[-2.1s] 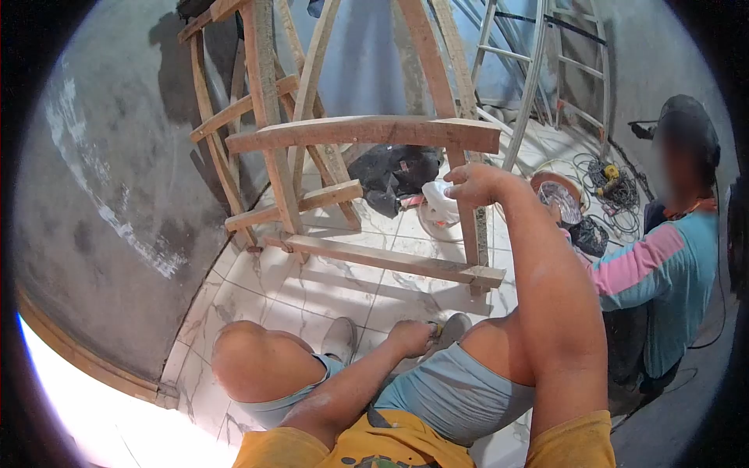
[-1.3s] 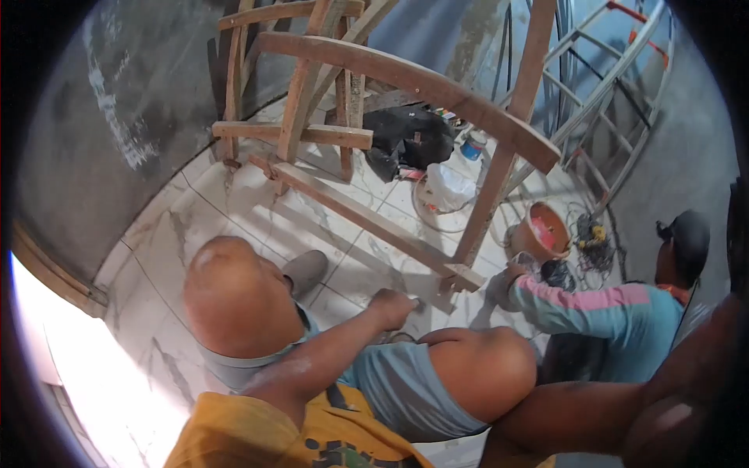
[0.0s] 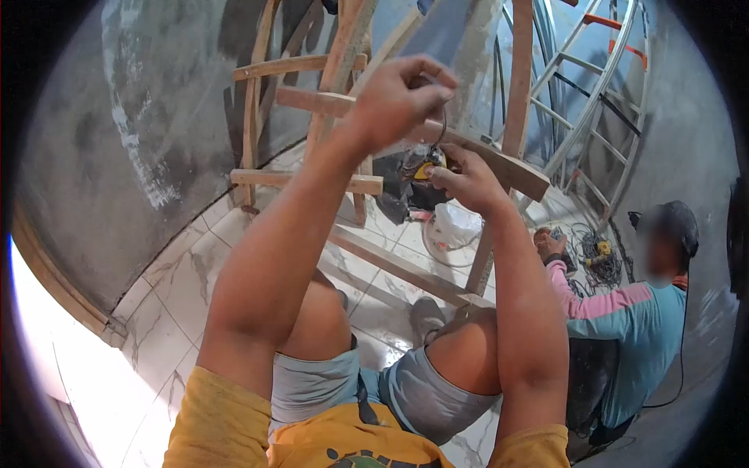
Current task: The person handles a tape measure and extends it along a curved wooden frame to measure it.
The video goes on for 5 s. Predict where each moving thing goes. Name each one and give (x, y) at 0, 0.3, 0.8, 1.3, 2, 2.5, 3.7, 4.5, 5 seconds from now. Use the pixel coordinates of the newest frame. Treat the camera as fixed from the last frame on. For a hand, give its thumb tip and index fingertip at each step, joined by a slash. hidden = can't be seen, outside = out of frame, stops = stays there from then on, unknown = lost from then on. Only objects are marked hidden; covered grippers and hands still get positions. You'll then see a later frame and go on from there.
yellow and black tape measure: (426, 167) (447, 160) (452, 143) (432, 138) (445, 171) (462, 184) (458, 184) (453, 187) (451, 188)
left hand: (447, 98)/(452, 84) (405, 145)/(408, 82) (446, 167)/(443, 103) (431, 151)/(417, 124) (429, 165)/(411, 150) (413, 172)/(412, 140) (427, 209)/(451, 161) (427, 215)/(444, 164) (416, 183)/(418, 158)
right hand: (428, 174)/(433, 157) (451, 162)/(455, 146) (474, 141)/(456, 144) (460, 148)/(459, 145) (438, 189)/(453, 150) (454, 206)/(464, 168) (450, 208)/(457, 149) (444, 209)/(450, 145) (445, 210)/(445, 159)

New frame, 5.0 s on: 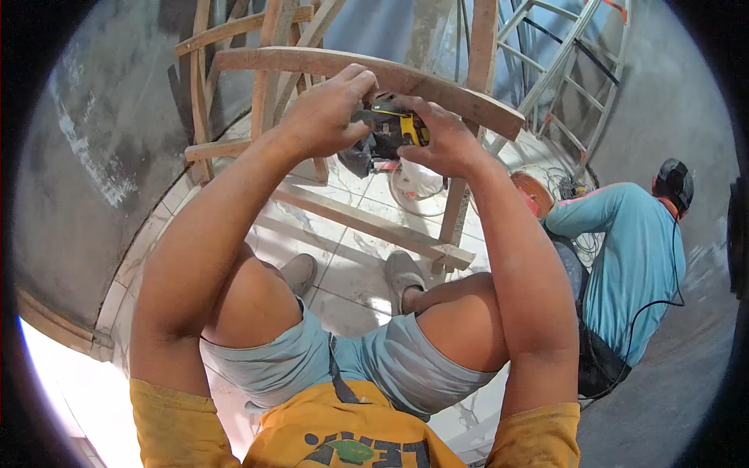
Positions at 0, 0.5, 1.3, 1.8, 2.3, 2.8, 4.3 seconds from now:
yellow and black tape measure: (408, 128) (399, 127) (400, 130) (401, 129) (407, 133) (402, 138) (394, 166)
left hand: (367, 125)/(365, 97) (367, 108)/(358, 81) (374, 127)/(382, 87) (362, 123)/(373, 100) (360, 123)/(369, 89) (364, 154)/(390, 108) (350, 188)/(356, 152)
right hand: (405, 153)/(400, 97) (395, 152)/(394, 104) (391, 153)/(395, 96) (393, 154)/(397, 92) (399, 158)/(397, 111) (394, 164)/(395, 95) (396, 198)/(380, 150)

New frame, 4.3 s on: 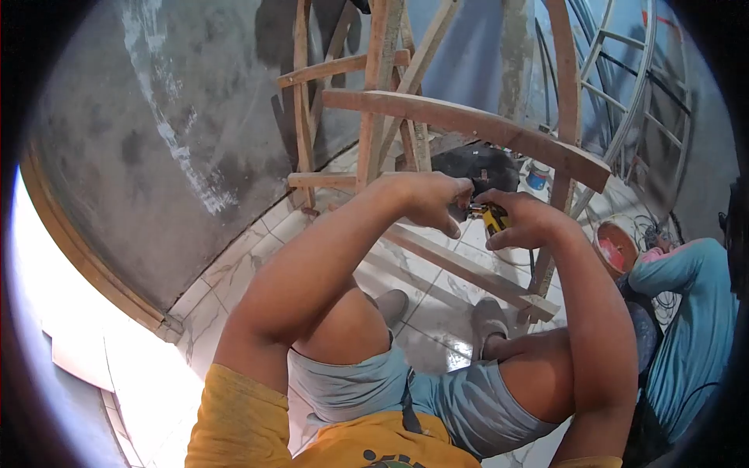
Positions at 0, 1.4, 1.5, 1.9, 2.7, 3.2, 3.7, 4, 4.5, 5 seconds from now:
yellow and black tape measure: (493, 218) (510, 220) (511, 216) (513, 208) (514, 198) (501, 206) (504, 201) (505, 202) (513, 208) (497, 213)
left hand: (452, 235)/(459, 202) (462, 229)/(456, 211) (464, 226)/(456, 207) (465, 216)/(457, 200) (458, 174)/(467, 140) (446, 178)/(469, 135) (485, 206)/(495, 187) (484, 199)/(492, 173) (462, 189)/(486, 160) (484, 201)/(508, 177)
right hand: (493, 248)/(481, 201) (515, 247)/(497, 205) (514, 243)/(498, 195) (513, 231)/(506, 166) (507, 222)/(512, 154) (497, 229)/(492, 163) (500, 225)/(500, 154) (503, 224)/(500, 160) (507, 229)/(493, 187) (495, 235)/(490, 199)

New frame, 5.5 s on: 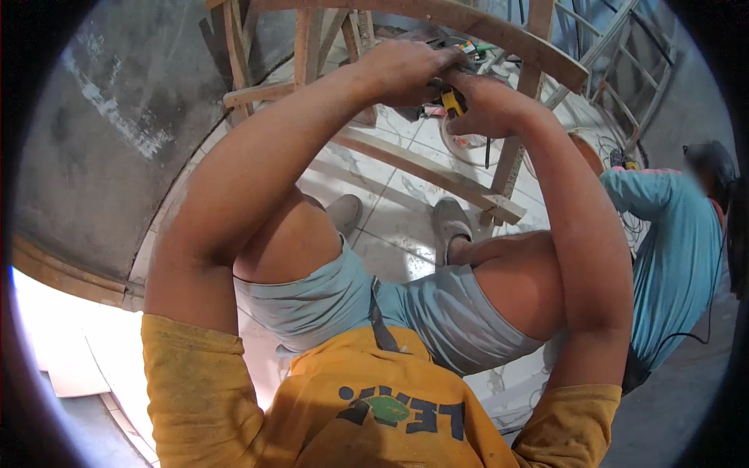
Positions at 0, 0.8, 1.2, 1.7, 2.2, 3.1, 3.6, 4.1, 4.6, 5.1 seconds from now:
yellow and black tape measure: (452, 102) (458, 96) (458, 95) (466, 98) (486, 99) (469, 101) (466, 92) (475, 104) (469, 94) (468, 87)
left hand: (433, 90)/(461, 59) (443, 82)/(457, 65) (439, 92)/(456, 73) (435, 101)/(458, 75) (407, 74)/(395, 66) (433, 91)/(428, 75) (450, 78)/(463, 64) (406, 45)/(419, 41) (444, 104)/(462, 78) (413, 75)/(440, 53)
right hand: (454, 127)/(439, 78) (450, 124)/(445, 74) (452, 121)/(453, 64) (466, 122)/(455, 71) (486, 121)/(466, 77) (472, 127)/(451, 87) (461, 120)/(454, 80) (473, 129)/(458, 82) (466, 119)/(455, 50) (469, 110)/(455, 51)

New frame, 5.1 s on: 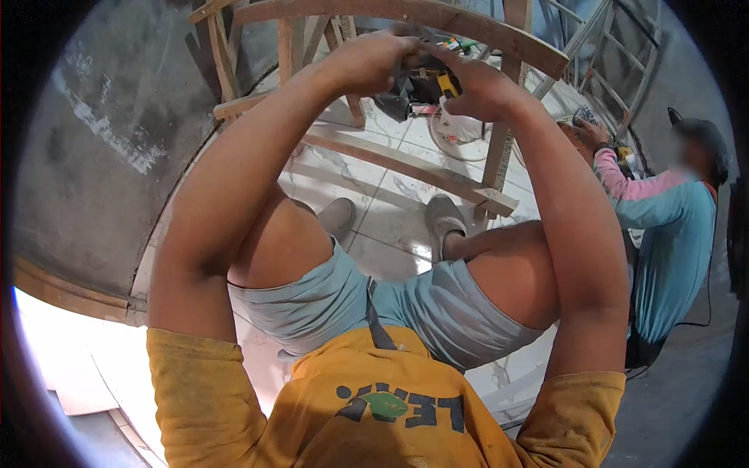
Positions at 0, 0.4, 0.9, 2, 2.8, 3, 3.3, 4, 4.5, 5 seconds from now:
yellow and black tape measure: (448, 83) (472, 84) (445, 83) (447, 88) (442, 89) (440, 91) (445, 89) (444, 87) (442, 81) (424, 74)
left hand: (393, 76)/(418, 51) (364, 60)/(384, 46) (408, 97)/(438, 61) (395, 86)/(426, 61) (395, 80)/(423, 61) (399, 88)/(427, 69) (393, 84)/(420, 66) (396, 95)/(415, 65) (375, 114)/(400, 70) (355, 126)/(365, 85)
right hand: (451, 105)/(433, 49) (475, 104)/(458, 43) (446, 105)/(426, 31) (450, 110)/(430, 37) (443, 112)/(423, 39) (441, 111)/(420, 39) (447, 113)/(429, 44) (449, 110)/(433, 55) (447, 108)/(439, 61) (382, 74)/(361, 36)

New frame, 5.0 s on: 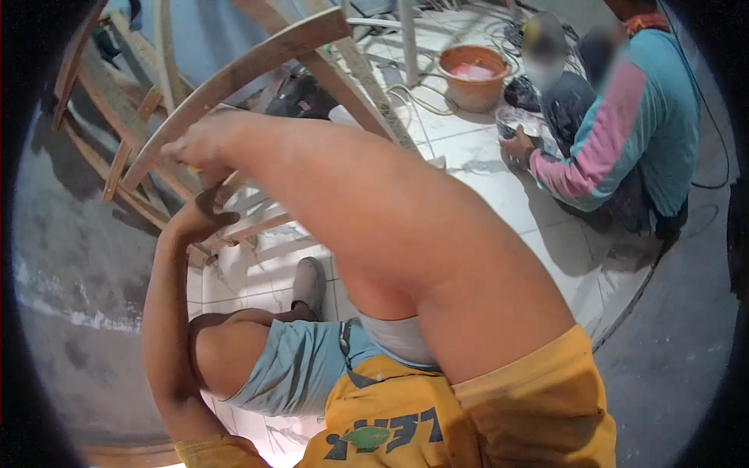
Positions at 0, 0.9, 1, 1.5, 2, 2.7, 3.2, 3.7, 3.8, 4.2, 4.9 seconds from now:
yellow and black tape measure: (237, 145) (207, 163) (204, 165) (234, 154) (245, 140) (227, 156) (239, 151) (240, 155) (241, 155) (243, 160) (246, 158)
left hand: (236, 218)/(226, 178) (241, 205)/(233, 172) (237, 191)/(229, 163) (229, 203)/(225, 162) (227, 196)/(223, 151) (219, 205)/(213, 165) (226, 202)/(218, 161) (223, 205)/(215, 162) (223, 207)/(216, 163) (224, 213)/(218, 169) (223, 204)/(215, 164)
right hand: (205, 178)/(175, 163) (219, 173)/(185, 165) (228, 171)/(199, 161) (253, 160)/(227, 150) (264, 147)/(235, 133) (252, 169)/(225, 156) (261, 164)/(238, 154) (266, 169)/(240, 155) (265, 170)/(240, 156) stops

